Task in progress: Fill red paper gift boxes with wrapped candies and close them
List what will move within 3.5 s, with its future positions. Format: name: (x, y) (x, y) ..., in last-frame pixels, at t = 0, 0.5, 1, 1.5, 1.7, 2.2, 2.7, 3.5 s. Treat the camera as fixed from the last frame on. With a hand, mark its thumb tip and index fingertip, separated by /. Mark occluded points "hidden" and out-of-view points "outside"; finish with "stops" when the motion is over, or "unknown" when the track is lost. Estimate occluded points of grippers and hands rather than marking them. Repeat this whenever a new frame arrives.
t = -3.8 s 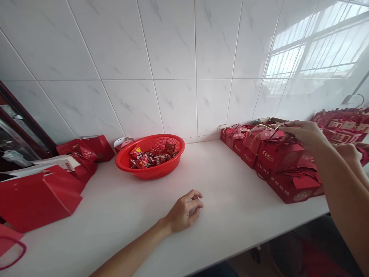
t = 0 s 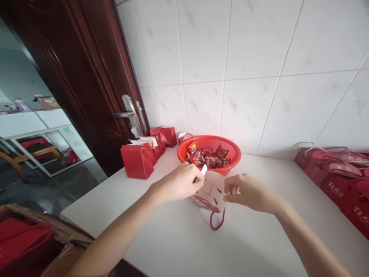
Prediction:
red and white wrapped candy: hidden hidden hidden (209, 150) (211, 145) (220, 141) (224, 140) (225, 140)
left hand: (197, 186)/(191, 192) (203, 186)/(200, 191) (204, 154)/(205, 155) (210, 153)/(211, 150) (213, 146)/(214, 146) (206, 149)/(207, 149) (208, 153)/(212, 150) (203, 146)/(207, 145)
right hand: (225, 195)/(229, 198) (228, 189)/(229, 190) (230, 171)/(227, 176) (227, 152)/(226, 153) (216, 145)/(218, 144) (217, 140)/(218, 144) (220, 140)/(220, 143) (221, 140)/(220, 142)

